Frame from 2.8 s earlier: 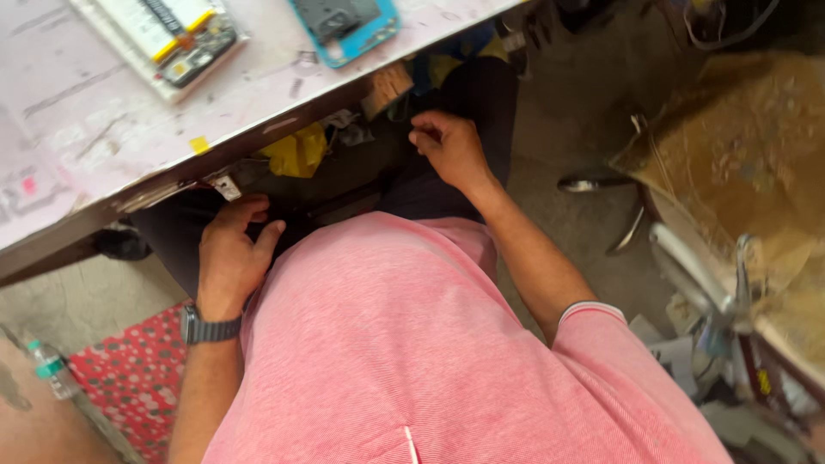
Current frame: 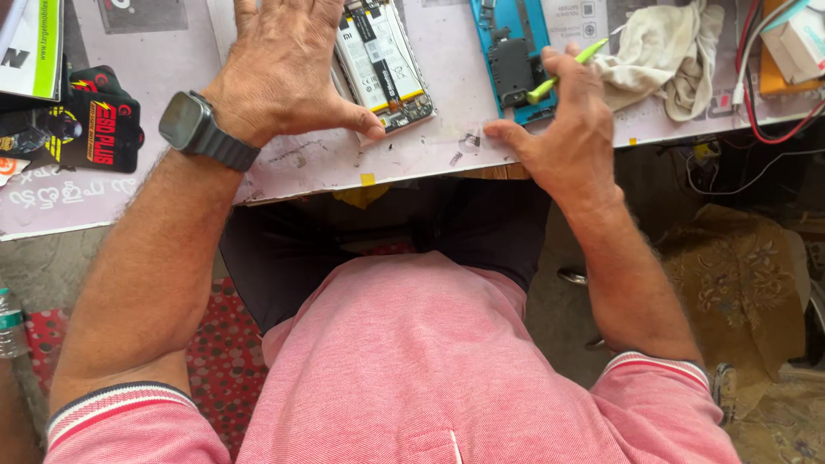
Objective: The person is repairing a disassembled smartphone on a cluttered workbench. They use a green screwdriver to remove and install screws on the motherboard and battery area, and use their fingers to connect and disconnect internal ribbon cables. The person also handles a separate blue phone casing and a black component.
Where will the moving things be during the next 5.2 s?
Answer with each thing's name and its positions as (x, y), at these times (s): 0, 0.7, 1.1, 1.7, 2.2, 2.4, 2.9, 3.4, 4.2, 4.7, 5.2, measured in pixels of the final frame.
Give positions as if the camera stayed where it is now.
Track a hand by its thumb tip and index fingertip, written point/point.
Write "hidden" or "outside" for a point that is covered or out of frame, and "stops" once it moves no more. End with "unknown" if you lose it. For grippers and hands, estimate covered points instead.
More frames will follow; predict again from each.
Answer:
opened smartphone with exposed battery: (382, 58) (375, 72) (371, 80) (358, 95) stops
green screwdriver: (565, 72) (436, 111) (424, 124) (464, 67) (565, 74) (590, 66) (496, 49) (649, 5) (567, 49) (612, 42) (534, 49)
black rectangular motherboard cover: (512, 72) (512, 72) (512, 72) (512, 72) (512, 72) (557, 56) (450, 71) (441, 65) stops
narrow black speaker module: hidden hidden hidden hidden hidden hidden hidden (538, 78) (538, 78) (553, 65) (476, 79)
red and white flat packet: (367, 71) (367, 81) (366, 88) (355, 98) stops
left hand: (377, 143)/outside (373, 162)/outside (349, 151)/outside (330, 130)/outside (333, 124)/(337, 33) (336, 126)/(344, 32) (317, 111)/(314, 25) (327, 104)/(330, 25) (321, 99)/(322, 32) (319, 93)/(321, 28) (443, 77)/(448, 35)
right hand: (486, 125)/(547, 61) (420, 122)/(425, 98) (412, 136)/(411, 103) (468, 84)/(482, 69) (528, 99)/(562, 59) (546, 91)/(573, 53) (465, 74)/(482, 53) (606, 28)/(614, 16) (545, 74)/(553, 56) (563, 67)/(557, 62) (490, 78)/(484, 81)

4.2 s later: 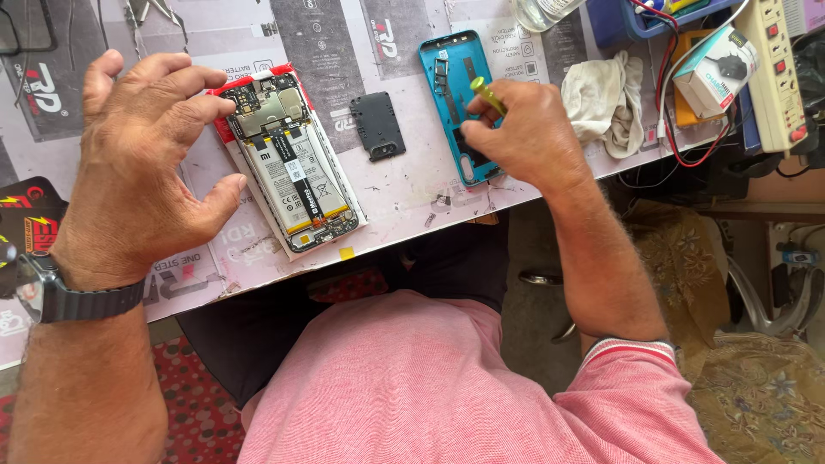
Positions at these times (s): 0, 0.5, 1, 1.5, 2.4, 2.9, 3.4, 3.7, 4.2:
green screwdriver: (490, 98) (539, 96) (464, 129) (477, 149) (345, 221) (304, 229) (302, 227) (271, 225) (303, 222)
narrow black speaker module: (467, 142) (479, 123) (404, 150) (370, 155) (330, 210) (303, 214) (303, 217) (301, 240) (310, 210)
left hand: (238, 181)/(228, 115) (234, 176)/(226, 113) (369, 163)/(368, 125) (343, 145)/(343, 124) (246, 226)/(231, 200) (270, 214)/(269, 202) (274, 220)/(267, 199) (289, 214)/(264, 164) (280, 221)/(289, 205)
right hand: (472, 123)/(478, 104) (489, 121)/(483, 115) (418, 146)/(413, 146) (394, 152)/(377, 154) (357, 217)/(345, 190) (333, 227)/(319, 194) (330, 232)/(323, 205) (315, 221)/(300, 185) (335, 223)/(317, 176)

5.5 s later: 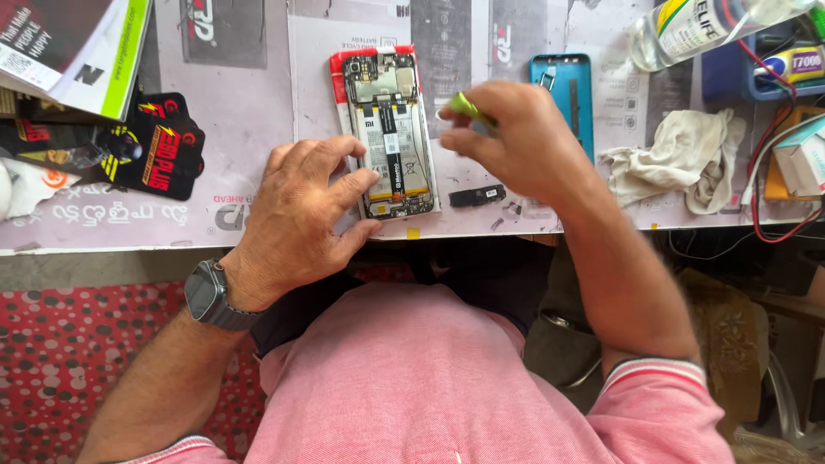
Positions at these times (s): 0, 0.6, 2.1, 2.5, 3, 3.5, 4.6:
opened smartphone with exposed battery: (389, 135) (389, 135) (404, 126) (413, 122) (400, 118) (385, 116) (383, 111)
green screwdriver: (470, 111) (512, 87) (573, 157) stops
left hand: (377, 230)/(376, 178) (374, 231)/(372, 163) (380, 228)/(364, 176) (387, 211)/(355, 150) (382, 74)/outside (381, 66)/(383, 45) (382, 59)/(373, 45)
right hand: (445, 138)/(453, 118) (495, 111)/(515, 116) (395, 170)/(458, 60) (424, 131)/(427, 92) (430, 138)/(418, 85) (398, 113)/(395, 82) (439, 104)/(432, 88)

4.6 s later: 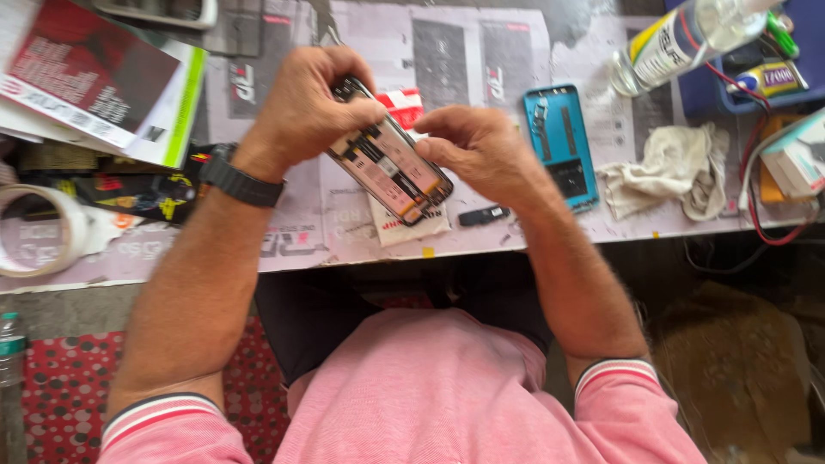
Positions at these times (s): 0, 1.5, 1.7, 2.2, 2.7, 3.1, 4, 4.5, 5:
opened smartphone with exposed battery: (385, 152) (376, 152) (375, 159) (379, 157) (371, 149) (374, 149) (374, 151) (378, 141) (388, 135)
left hand: (380, 109)/(373, 99) (365, 103)/(356, 94) (364, 109)/(356, 102) (367, 103)/(361, 97) (361, 101)/(353, 95) (362, 99)/(356, 93) (363, 99)/(356, 90) (364, 75)/(358, 69) (373, 76)/(362, 71)
right hand: (429, 140)/(424, 129) (402, 141)/(405, 101) (512, 192)/(458, 1) (584, 139)/outside (412, 163)/(410, 85) (387, 112)/(392, 94) (384, 117)/(389, 107) (386, 104)/(430, 14) (331, 59)/outside

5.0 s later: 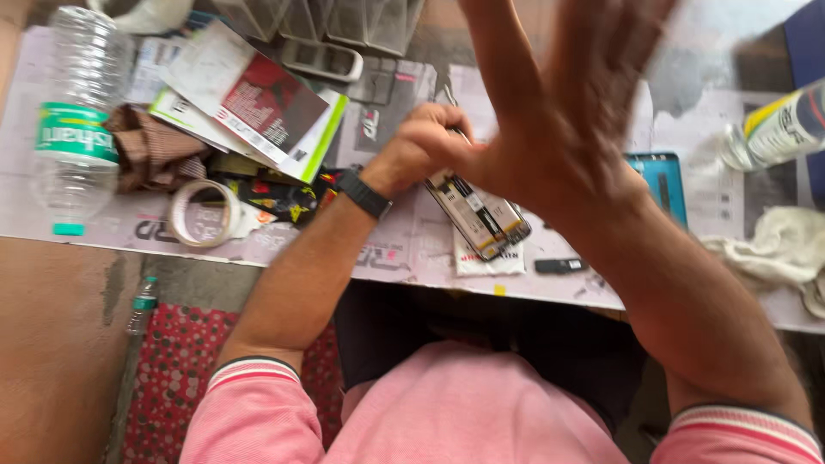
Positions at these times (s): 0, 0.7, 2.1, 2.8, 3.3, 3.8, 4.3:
opened smartphone with exposed battery: (472, 200) (452, 216) (460, 225) (464, 210) (467, 217) stops
left hand: (468, 154)/(460, 150) (454, 174)/(451, 169) (461, 178)/(451, 167) (461, 166)/(456, 163) (465, 181)/(461, 176) (471, 177)/(467, 174) (475, 180)/(468, 171)
right hand: (445, 133)/outside (457, 207)/(526, 148) (481, 217)/(609, 121) (511, 185)/(571, 132) (488, 192)/(485, 187) (482, 197)/(481, 193) (496, 207)/(491, 197)

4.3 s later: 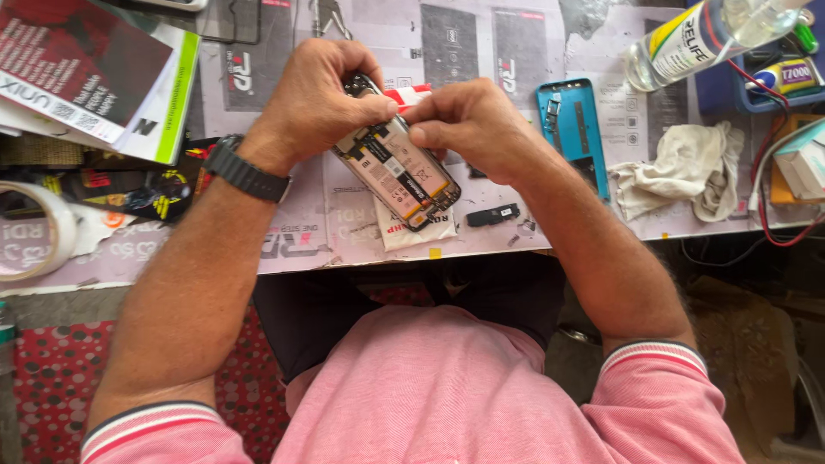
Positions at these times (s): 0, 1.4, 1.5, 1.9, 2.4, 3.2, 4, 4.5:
opened smartphone with exposed battery: (393, 157) (387, 165) (385, 163) (385, 161) (387, 161) (382, 158) (368, 153) (382, 158)
left hand: (391, 108)/(379, 96) (383, 109)/(375, 94) (382, 107)/(373, 91) (383, 105)/(375, 88) (384, 107)/(374, 90) (382, 103)/(371, 85) (365, 104)/(355, 89) (383, 102)/(373, 84)
right hand: (421, 139)/(414, 126) (406, 91)/(436, 64) (403, 92)/(434, 64) (397, 92)/(426, 67) (399, 97)/(425, 74) (404, 97)/(428, 80) (502, 88)/(525, 67) (431, 238)/(431, 204)

